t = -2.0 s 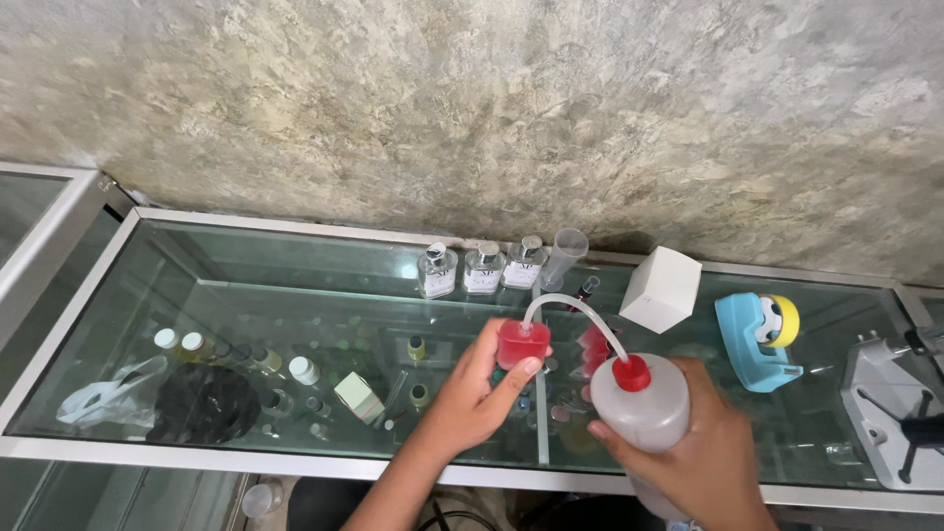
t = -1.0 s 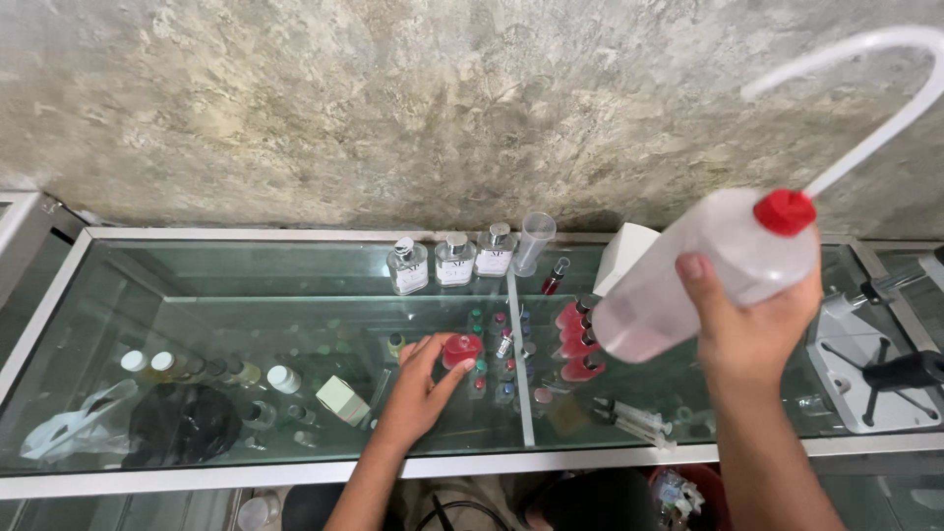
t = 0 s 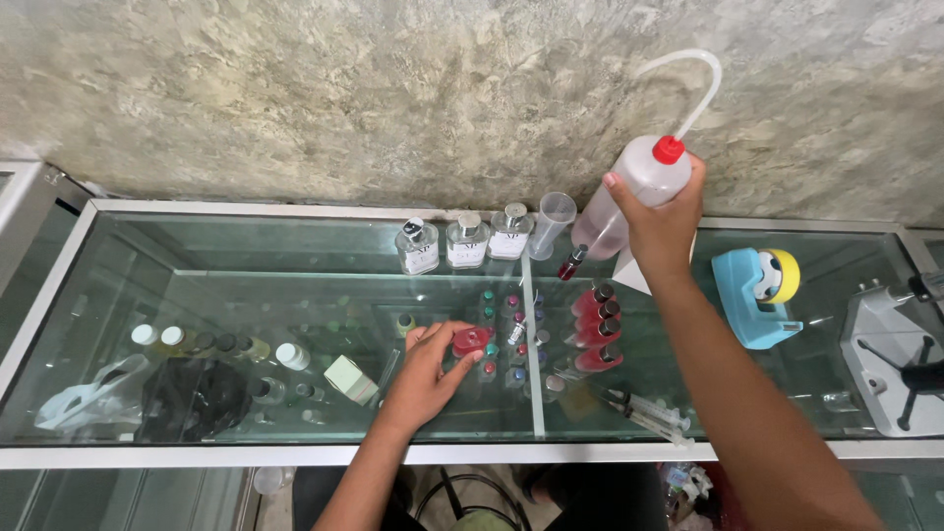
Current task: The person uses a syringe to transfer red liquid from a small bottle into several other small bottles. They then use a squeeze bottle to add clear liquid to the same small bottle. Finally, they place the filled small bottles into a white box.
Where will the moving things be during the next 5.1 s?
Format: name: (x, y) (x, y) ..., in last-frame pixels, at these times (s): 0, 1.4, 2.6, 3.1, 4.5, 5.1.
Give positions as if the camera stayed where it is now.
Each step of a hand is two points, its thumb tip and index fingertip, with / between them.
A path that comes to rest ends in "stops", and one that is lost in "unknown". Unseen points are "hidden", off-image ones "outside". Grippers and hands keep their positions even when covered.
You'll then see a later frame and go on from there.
small glass bottle of red liquid: (470, 342) (468, 344) (467, 348) (468, 351) (469, 347) (500, 320)
clear plastic syringe with needle: (649, 409) (649, 409) (649, 409) (649, 409) (639, 333) (576, 228)
left hand: (480, 359)/(476, 334) (480, 364)/(475, 337) (478, 364)/(471, 338) (481, 367)/(471, 343) (477, 361)/(475, 344) (515, 344)/(501, 322)
right hand: (605, 176)/(668, 154) (647, 415)/(650, 401) (656, 400)/(655, 393) (655, 404)/(654, 387) (698, 293)/(661, 250) (629, 199)/(607, 198)

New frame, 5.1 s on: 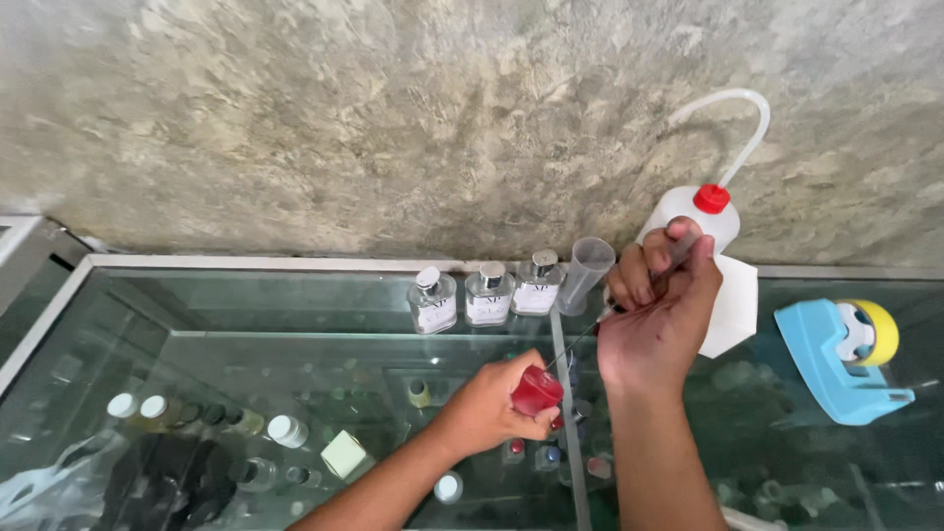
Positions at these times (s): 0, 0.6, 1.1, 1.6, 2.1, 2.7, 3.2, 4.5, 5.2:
clear plastic syringe with needle: (649, 273) (573, 275) (562, 287) (579, 285) (588, 293) (581, 290) (587, 291) (592, 302) (575, 290)
right hand: (705, 239)/(674, 238) (607, 250)/(584, 253) (599, 249)/(574, 264) (622, 258)/(577, 249) (611, 262)/(596, 283) (627, 262)/(595, 271) (654, 261)/(612, 266) (626, 267)/(627, 225) (634, 227)/(604, 243)

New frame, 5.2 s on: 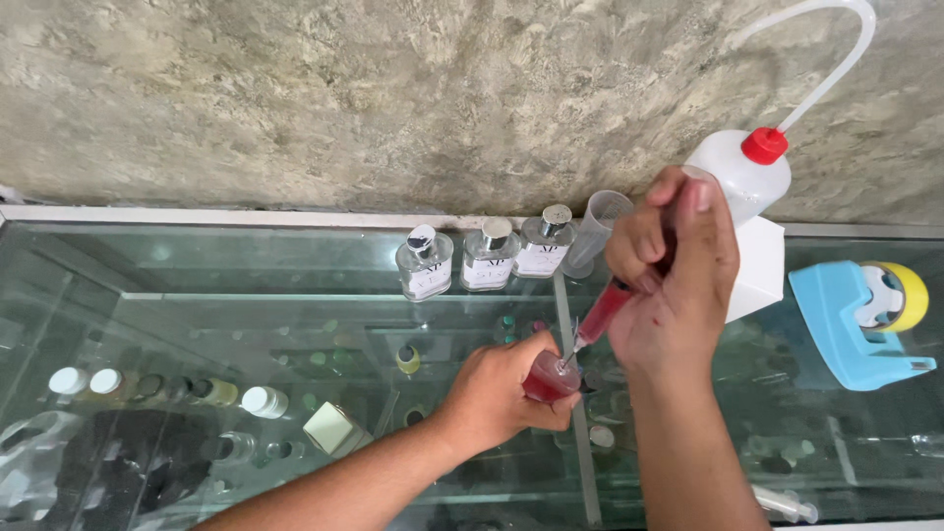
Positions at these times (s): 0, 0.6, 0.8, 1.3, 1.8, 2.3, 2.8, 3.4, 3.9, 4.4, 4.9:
small glass bottle of red liquid: (552, 378) (554, 380) (554, 380) (544, 376) (531, 363) (531, 359) (532, 360) (532, 360) (532, 359) (529, 354) (533, 361)
clear plastic syringe with needle: (634, 273) (652, 286) (706, 300) (674, 292) (655, 294) (651, 299) (646, 301) (644, 303) (639, 303) (566, 286) (581, 273)
left hand: (569, 405)/(546, 375) (573, 404)/(546, 379) (575, 408)/(556, 383) (567, 398)/(542, 374) (551, 383)/(534, 366) (555, 382)/(532, 364) (556, 383)/(537, 362) (558, 385)/(536, 365) (561, 389)/(535, 368) (566, 371)/(525, 366) (565, 382)/(530, 373)
right hand: (704, 185)/(655, 205) (773, 225)/(686, 224) (882, 261)/(720, 280) (799, 238)/(693, 261) (754, 246)/(688, 266) (731, 253)/(698, 261) (710, 255)/(709, 246) (702, 257)/(718, 243) (696, 238)/(715, 250) (585, 258)/(574, 240) (599, 227)/(577, 239)

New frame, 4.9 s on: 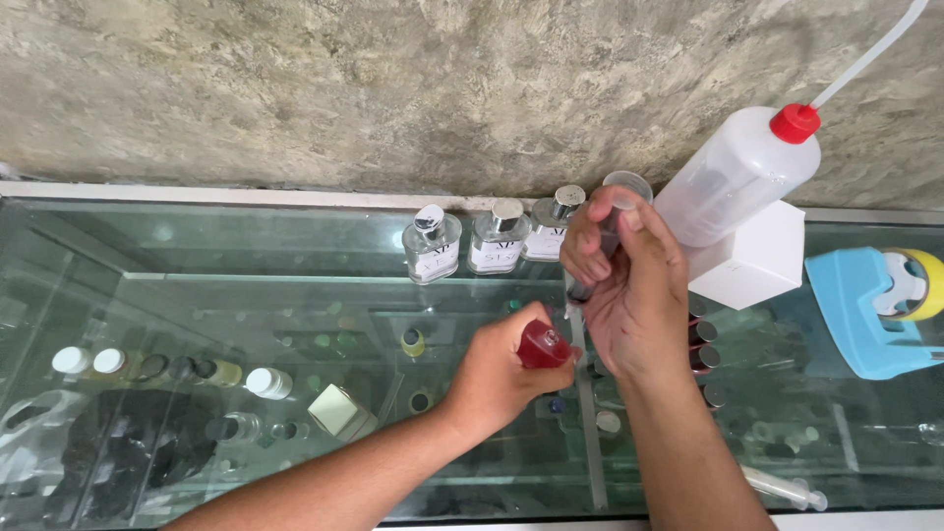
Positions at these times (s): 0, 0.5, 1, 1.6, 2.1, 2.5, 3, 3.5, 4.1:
clear plastic syringe with needle: (599, 257) (617, 261) (629, 267) (649, 270) (637, 246) (649, 271) (680, 279) (663, 278) (691, 297)
right hand: (620, 208)/(595, 221) (661, 207)/(623, 209) (696, 215)/(624, 189) (724, 214)/(636, 283) (660, 230)/(620, 226) (722, 213)/(687, 224) (794, 227)/(730, 236) (775, 225)/(689, 229) (840, 258)/(723, 314)

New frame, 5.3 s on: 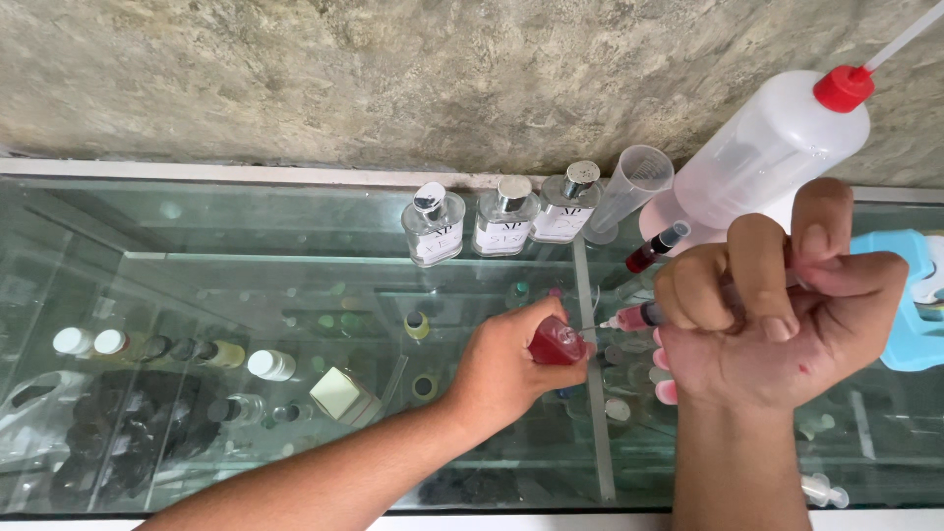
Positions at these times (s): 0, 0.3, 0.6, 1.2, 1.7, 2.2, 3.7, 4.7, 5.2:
small glass bottle of red liquid: (556, 342) (556, 341) (556, 341) (553, 335) (553, 332) (550, 423) (589, 497) stops
clear plastic syringe with needle: (708, 299) (707, 301) (700, 304) (742, 298) outside (866, 444) (814, 454) stops
silver spray pump with dip tube: hidden hidden hidden hidden hidden (603, 377) (594, 384) (625, 448) (677, 468)
left hand: (590, 362)/(558, 345) (592, 359)/(557, 346) (594, 360)/(560, 344) (598, 351)/(551, 345) (594, 350)/(552, 334) (562, 425)/(554, 405) (571, 380)/(577, 354) (627, 473)/(618, 430) outside/(584, 421)
right hand: (813, 268)/(807, 274) (798, 265)/(819, 264) (801, 245)/(822, 262) (908, 268)/(870, 255) outside (881, 442)/(899, 441) (631, 507)/(620, 464) (633, 438)/(617, 417) (686, 471)/(672, 440)

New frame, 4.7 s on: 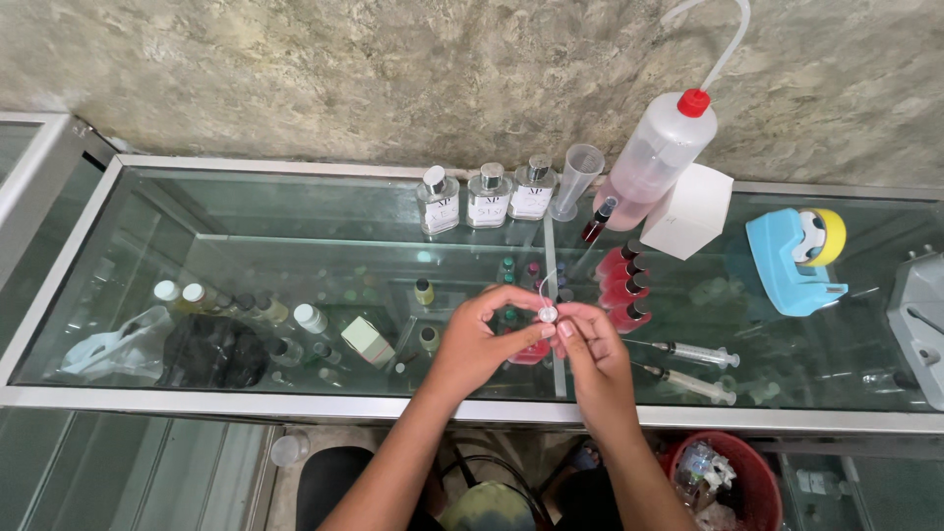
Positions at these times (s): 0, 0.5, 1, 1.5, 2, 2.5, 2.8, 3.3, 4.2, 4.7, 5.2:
small glass bottle of red liquid: (529, 351) (529, 351) (528, 349) (528, 351) (522, 349) (520, 344) (524, 340) (524, 327) (523, 333) (526, 376) (508, 323)
silver spray pump with dip tube: (547, 313) (589, 340) (605, 360) (577, 353) (530, 338) (528, 331) (543, 320) (542, 308) (546, 307) (544, 338) (517, 301)
left hand: (550, 330)/(546, 308) (538, 369)/(529, 310) (536, 368)/(533, 345) (536, 369)/(533, 345) (525, 362)/(534, 331) (522, 354)/(528, 324) (526, 352)/(533, 323) (532, 340)/(542, 313) (535, 346)/(526, 314) (521, 378)/(545, 371) (511, 333)/(515, 315)
right hand: (563, 325)/(554, 314) (600, 350)/(593, 333) (604, 372)/(601, 359) (584, 371)/(578, 359) (539, 344)/(529, 328) (534, 335)/(535, 327) (525, 329)/(526, 301) (536, 322)/(547, 319) (548, 319)/(522, 307) (548, 349)/(516, 346) (555, 302)/(549, 275)

